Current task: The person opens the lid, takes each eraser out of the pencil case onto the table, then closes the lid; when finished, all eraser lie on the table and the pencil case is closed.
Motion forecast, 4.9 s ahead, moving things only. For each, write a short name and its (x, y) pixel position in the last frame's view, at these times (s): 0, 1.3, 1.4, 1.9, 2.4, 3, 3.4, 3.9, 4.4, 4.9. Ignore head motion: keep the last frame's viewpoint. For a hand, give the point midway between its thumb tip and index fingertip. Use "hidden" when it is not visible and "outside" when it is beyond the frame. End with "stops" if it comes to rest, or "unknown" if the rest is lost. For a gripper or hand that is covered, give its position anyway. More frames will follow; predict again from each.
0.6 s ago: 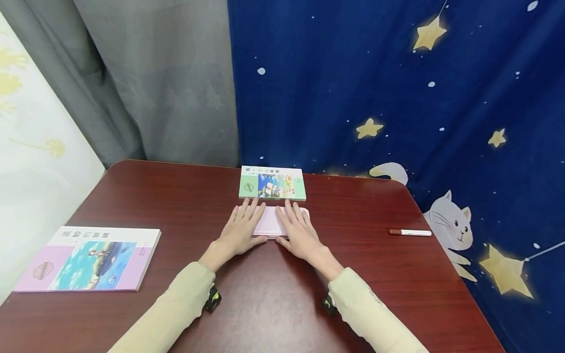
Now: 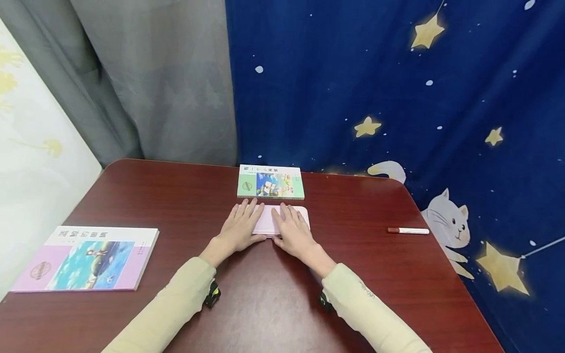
pink pencil case: (267, 221) (266, 219) (266, 219) (268, 219) (270, 216) (271, 212) (271, 207) stops
left hand: (259, 220) (258, 222) (258, 223) (257, 221) (247, 215) (235, 204) (234, 197) (234, 194) (234, 195) (234, 205)
right hand: (268, 224) (269, 221) (269, 221) (271, 225) (291, 218) (300, 208) (299, 202) stops

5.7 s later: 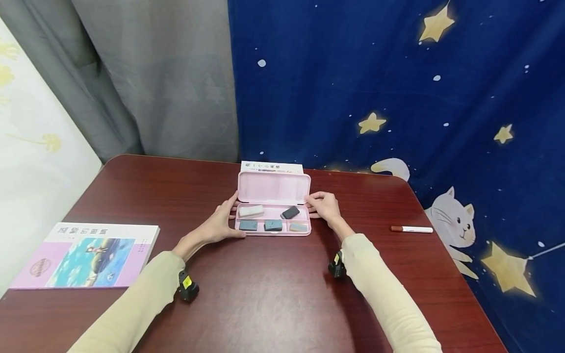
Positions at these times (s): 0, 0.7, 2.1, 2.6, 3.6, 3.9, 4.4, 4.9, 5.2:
light gray eraser: (298, 227) (298, 227) (296, 227) (295, 227) (299, 221) (303, 215) (312, 211) stops
right hand: (301, 199) (302, 202) (290, 225) (289, 227) (293, 215) (298, 210) (307, 206) stops

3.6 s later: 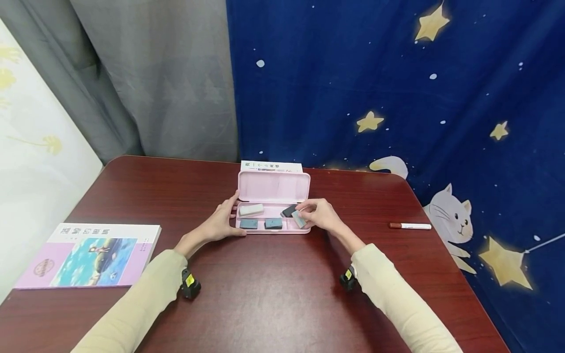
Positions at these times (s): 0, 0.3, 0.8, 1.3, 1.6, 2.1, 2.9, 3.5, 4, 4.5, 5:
light gray eraser: (299, 219) (303, 213) (311, 209) stops
right hand: (292, 214) (298, 208) (307, 205) (309, 204) (309, 205) (308, 205) (308, 205) (311, 206) (309, 203) (290, 204) (281, 211)

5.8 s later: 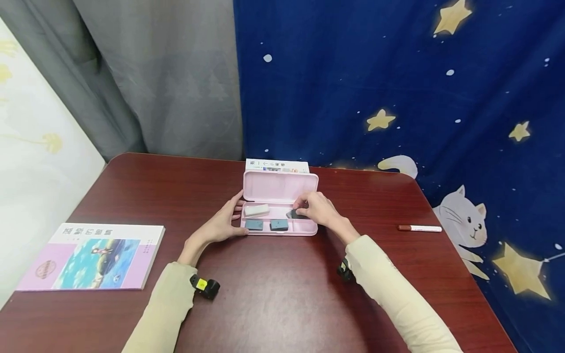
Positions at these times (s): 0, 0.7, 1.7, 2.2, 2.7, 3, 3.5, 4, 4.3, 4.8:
black eraser: (298, 213) (304, 210) (321, 208) (330, 210) stops
right hand: (290, 211) (297, 206) (319, 204) (327, 205) (325, 206) (325, 207) (325, 206) (327, 206) (327, 207) (302, 209)

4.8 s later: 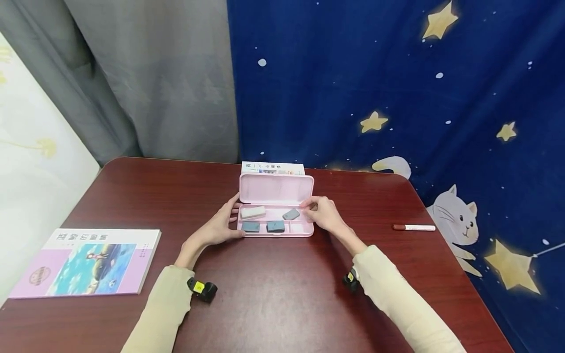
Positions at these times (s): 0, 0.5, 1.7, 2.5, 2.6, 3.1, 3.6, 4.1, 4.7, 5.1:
gray eraser: (290, 215) (288, 216) (291, 213) (305, 212) (306, 212) (319, 209) (333, 209) stops
right hand: (298, 210) (281, 213) (285, 210) (299, 208) (303, 208) (316, 204) (330, 205) stops

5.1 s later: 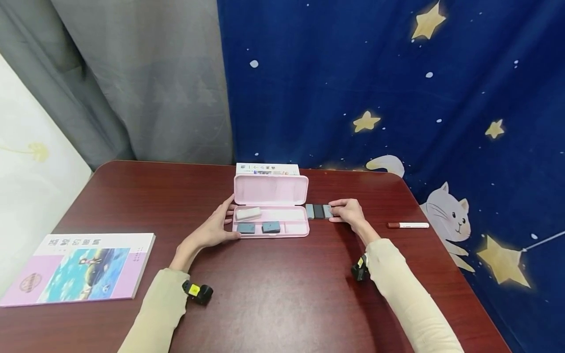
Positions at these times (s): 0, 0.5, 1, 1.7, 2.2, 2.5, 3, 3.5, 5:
right hand: (325, 208) (324, 208) (327, 208) (293, 210) (263, 222) (260, 225) (260, 226) (259, 226) (271, 218)

